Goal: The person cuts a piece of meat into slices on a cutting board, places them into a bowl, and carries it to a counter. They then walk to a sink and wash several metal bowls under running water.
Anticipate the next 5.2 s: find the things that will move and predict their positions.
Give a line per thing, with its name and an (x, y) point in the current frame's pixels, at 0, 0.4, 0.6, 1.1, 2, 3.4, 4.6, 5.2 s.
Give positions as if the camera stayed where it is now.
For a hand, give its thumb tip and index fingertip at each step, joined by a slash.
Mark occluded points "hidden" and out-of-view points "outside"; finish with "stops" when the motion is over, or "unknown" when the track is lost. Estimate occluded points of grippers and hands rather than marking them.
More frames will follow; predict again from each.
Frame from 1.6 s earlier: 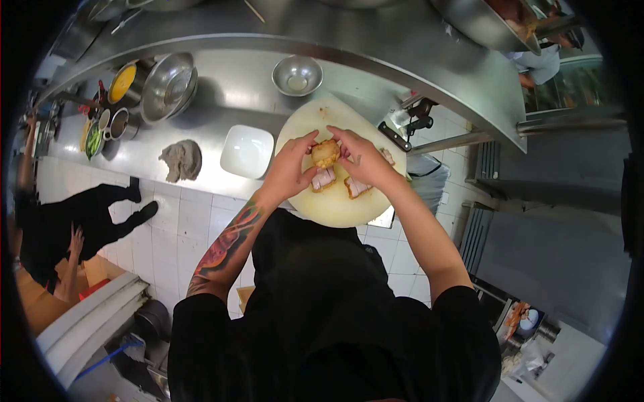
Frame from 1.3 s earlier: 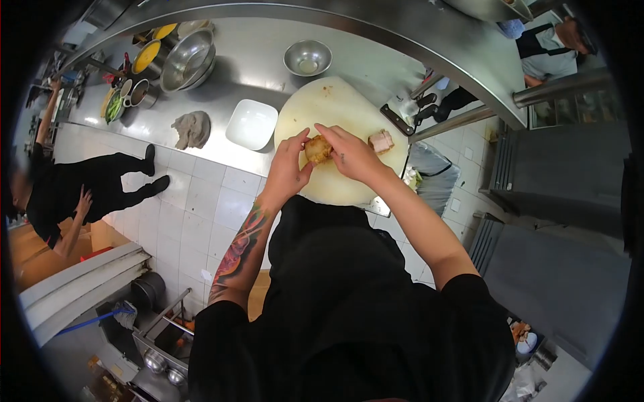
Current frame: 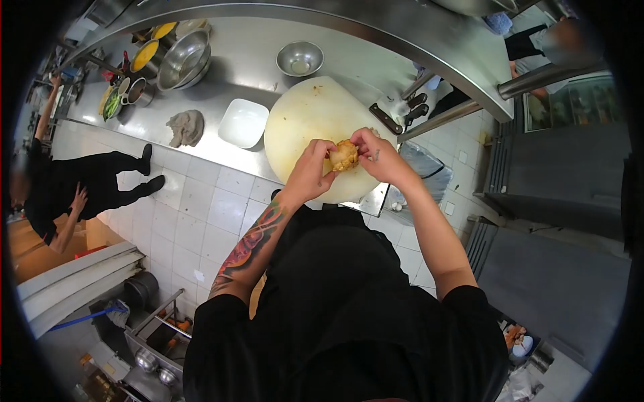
golden roast pork piece: (343, 155) (342, 155) (342, 155) (342, 155) (381, 123) (333, 158) stops
left hand: (335, 170)/(333, 146) (330, 179)/(323, 148) (331, 180)/(325, 151) (333, 175)/(332, 151) (371, 139)/(371, 111) (335, 170)/(329, 123) unknown
right hand: (362, 155)/(356, 140) (369, 169)/(363, 146) (369, 174)/(362, 150) (361, 172)/(356, 145) (401, 136)/(396, 109) (369, 145)/(364, 130) (375, 152)/(359, 139) (355, 176)/(349, 149)

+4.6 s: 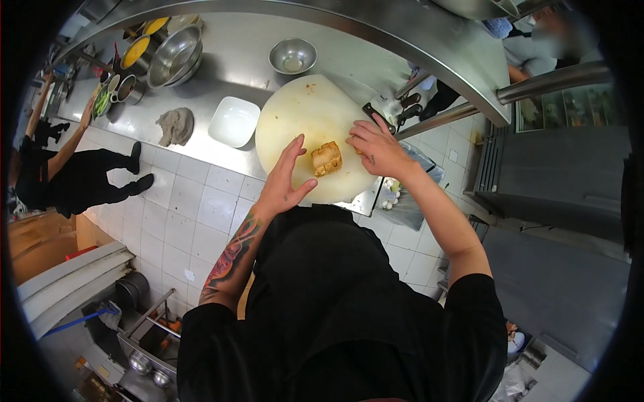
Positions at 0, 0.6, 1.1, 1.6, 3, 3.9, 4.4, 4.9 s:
golden roast pork piece: (326, 158) (326, 158) (330, 156) (370, 131) (367, 133) (275, 102) (235, 112) (233, 113)
right hand: (369, 152)/(352, 139) (348, 177)/(342, 150) (349, 169)/(342, 146) (386, 142)/(380, 118) (387, 146)/(379, 116) (288, 109)/(284, 73) (226, 120)/(238, 88) (230, 114)/(238, 89)

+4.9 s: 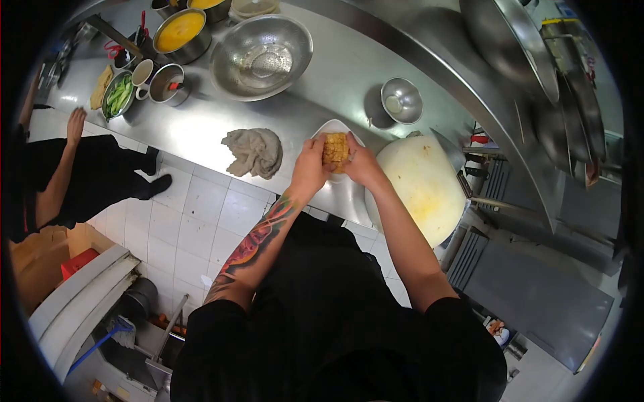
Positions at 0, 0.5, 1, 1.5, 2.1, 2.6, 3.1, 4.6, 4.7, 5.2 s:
golden roast pork piece: (335, 150) (335, 149) (330, 149) (328, 150) (292, 206) (170, 286) (88, 271) hidden hidden hidden
square white bowl: (335, 149) (335, 149) (328, 147) (324, 142) (297, 196) (177, 276) (91, 266) hidden hidden hidden
left hand: (330, 164)/(323, 132) (328, 164)/(324, 135) (298, 217)/(285, 199) (275, 319)/(267, 317) (208, 337)/(203, 335) (213, 333)/(208, 331) (88, 300)/(85, 297) (37, 195)/(38, 196) (35, 192)/(35, 193) unknown
right hand: (346, 160)/(351, 129) (342, 162)/(350, 132) (359, 139)/(354, 130) (354, 142)/(345, 136) (322, 200)/(316, 192) (181, 277)/(177, 271) (91, 261)/(91, 259) unknown

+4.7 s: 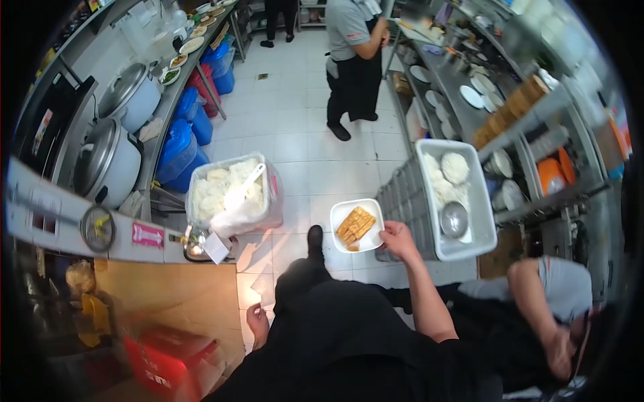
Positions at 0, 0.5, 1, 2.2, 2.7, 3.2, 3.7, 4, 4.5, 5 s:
golden roast pork piece: (355, 226) (307, 97) (258, 52) (211, 37) (197, 48) (188, 52) (188, 54) (188, 54) hidden hidden
square white bowl: (357, 225) (307, 94) (258, 49) (211, 36) (197, 47) (188, 52) (188, 54) (188, 54) hidden hidden
left hand: (261, 306)/(259, 302) (240, 87)/(238, 81) (239, 144)/(235, 143) (191, 46)/(190, 53) (217, 59)/(217, 65) (239, 83)/(238, 89) (271, 81)/(273, 86) (291, 99)/(296, 104) (302, 148)/(306, 156) (370, 168)/(375, 176)
right hand: (380, 230)/(374, 226) (327, 101)/(322, 103) (273, 51)/(270, 55) (216, 36)/(215, 39) (203, 48)/(202, 51) (195, 52)/(194, 55) (208, 52)/(211, 53) (215, 71)/(204, 79) (235, 113)/(228, 124) (285, 204)/(292, 220)

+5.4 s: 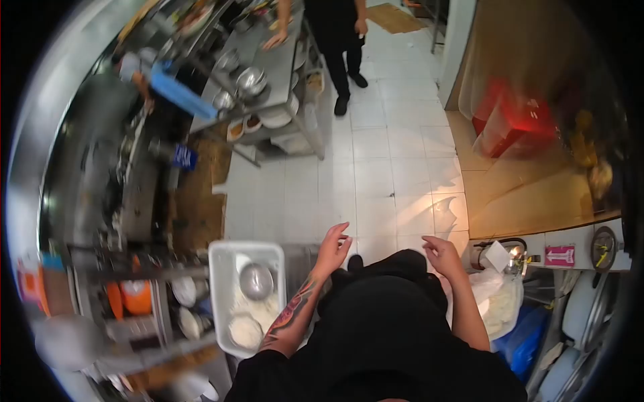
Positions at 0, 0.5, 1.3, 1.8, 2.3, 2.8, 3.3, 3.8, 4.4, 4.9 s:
left hand: (345, 238)/(343, 223) (335, 200)/(331, 197) (362, 56)/(360, 58) (360, 45)/(359, 47) (340, 21)/(339, 22) outside outside outside outside outside
right hand: (429, 247)/(425, 235) (478, 110)/(475, 105) (442, 36)/(442, 37) outside outside outside outside outside outside outside

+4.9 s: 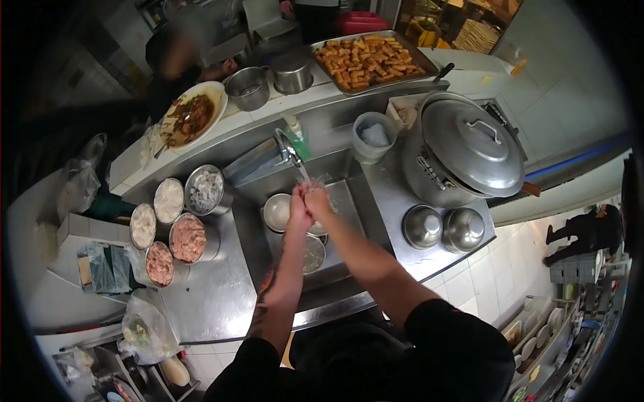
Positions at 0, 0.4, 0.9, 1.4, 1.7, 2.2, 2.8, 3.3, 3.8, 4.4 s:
left hand: (301, 181)/(316, 178) (310, 180)/(310, 180) (312, 187)/(317, 182) (294, 168)/(300, 171) (297, 166)/(292, 156) (336, 252)/(341, 255) (307, 299)/(303, 287) (399, 335)/(410, 325) (413, 305)/(413, 298) (450, 318)/(452, 318)
right hand: (302, 182)/(304, 182) (308, 191)/(300, 187) (294, 177)/(296, 179) (299, 188)/(294, 183) (315, 179)/(311, 175) (322, 264)/(326, 260) (425, 351)/(431, 341) outside outside outside/(352, 401)

